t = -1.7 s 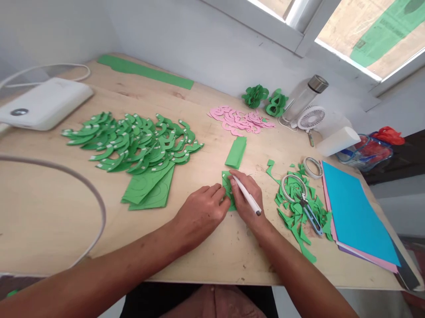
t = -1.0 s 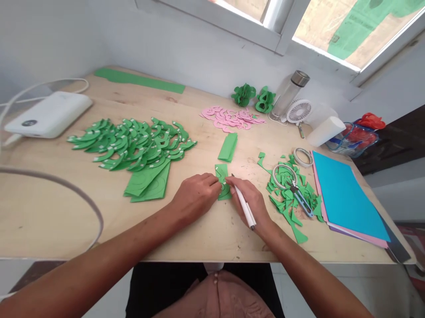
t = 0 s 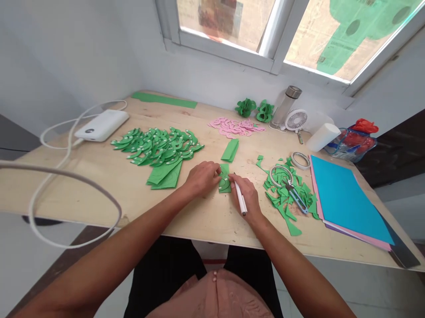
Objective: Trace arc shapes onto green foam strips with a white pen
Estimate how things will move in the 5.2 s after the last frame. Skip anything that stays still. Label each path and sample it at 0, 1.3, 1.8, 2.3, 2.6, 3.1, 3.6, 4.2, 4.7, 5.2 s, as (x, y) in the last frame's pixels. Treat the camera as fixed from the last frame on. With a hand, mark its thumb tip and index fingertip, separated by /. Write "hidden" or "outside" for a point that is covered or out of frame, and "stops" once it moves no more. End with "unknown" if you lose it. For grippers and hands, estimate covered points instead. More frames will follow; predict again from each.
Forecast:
green arc template with white dots: (224, 179) (234, 186) (238, 182) (237, 182) (237, 182) (236, 183) (237, 182) stops
green foam strip: (224, 178) (224, 178) (226, 180) (226, 176) (208, 174) (172, 174) (162, 172) stops
left hand: (215, 177)/(218, 177) (216, 179)/(217, 180) (219, 193)/(225, 180) (218, 190)/(219, 194) (197, 188)/(199, 191) (163, 184)/(163, 194) (206, 172)/(207, 173) (224, 163)/(221, 155) (226, 166)/(224, 158) (218, 158)/(215, 159)
right hand: (233, 185)/(225, 177) (236, 184)/(237, 176) (240, 181)/(242, 173) stops

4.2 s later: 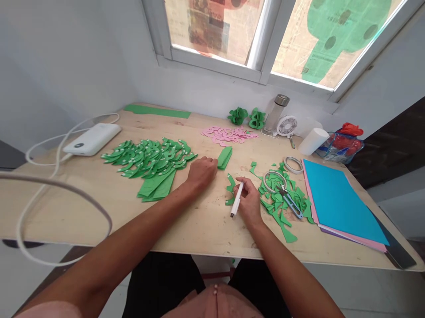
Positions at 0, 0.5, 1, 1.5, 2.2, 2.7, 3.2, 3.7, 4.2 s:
white pen: (237, 200) (237, 199) (238, 199) (241, 196) (220, 198) (222, 204) (221, 217) stops
green arc template with white dots: (230, 189) (232, 189) (233, 189) (234, 187) (214, 191) (213, 193) stops
green foam strip: (224, 158) (226, 158) (223, 157) (211, 194) stops
left hand: (217, 171)/(215, 163) (220, 174)/(218, 166) (211, 166)/(208, 168) (202, 207)/(203, 207) (204, 200)/(209, 199) stops
right hand: (234, 189)/(235, 181) (234, 189)/(235, 181) (235, 188)/(237, 181) (237, 187)/(239, 180) (219, 191)/(219, 183) (220, 195)/(218, 186) (221, 206)/(214, 195) stops

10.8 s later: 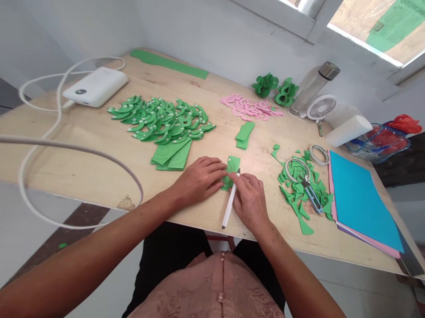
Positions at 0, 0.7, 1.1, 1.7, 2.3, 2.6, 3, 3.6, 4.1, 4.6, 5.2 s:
white pen: (230, 201) (228, 199) (228, 199) (228, 198) (228, 199) (228, 200) (228, 199) (228, 199) (229, 199) (260, 159) (254, 159)
right hand: (235, 189)/(227, 176) (235, 186)/(226, 176) (235, 185)/(226, 178) (235, 186)/(226, 177) (235, 186)/(226, 177) (235, 186)/(226, 177) (234, 186)/(225, 177) (234, 186)/(225, 177) (235, 187)/(227, 176) (241, 153)/(237, 153) (234, 155)/(233, 157)

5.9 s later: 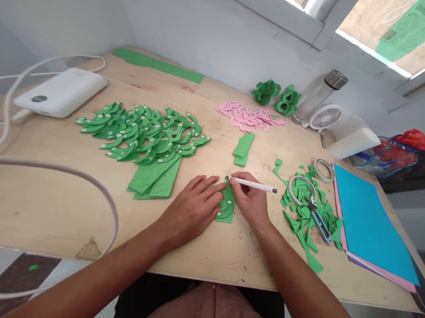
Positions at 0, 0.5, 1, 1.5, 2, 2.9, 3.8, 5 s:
white pen: (254, 185) (256, 185) (254, 184) (253, 185) (253, 189) (256, 194) (257, 201) (259, 206)
right hand: (231, 180)/(229, 180) (233, 179)/(231, 179) (232, 179)/(229, 180) (233, 180)/(230, 181) (233, 183)/(230, 183) (235, 189)/(233, 187) (238, 195)/(235, 193) (238, 199)/(235, 197)

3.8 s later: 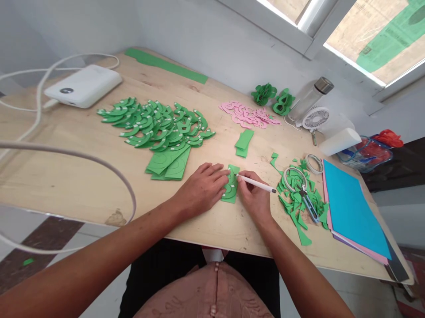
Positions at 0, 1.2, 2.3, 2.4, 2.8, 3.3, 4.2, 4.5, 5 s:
white pen: (256, 184) (257, 187) (258, 192) (258, 192) (257, 194) (258, 190) (260, 196) (261, 198) (261, 199)
right hand: (240, 178)/(237, 178) (240, 181)/(237, 181) (239, 185)/(237, 185) (239, 186)/(237, 186) (238, 188)/(235, 188) (239, 186)/(236, 187) (241, 190)/(238, 190) stops

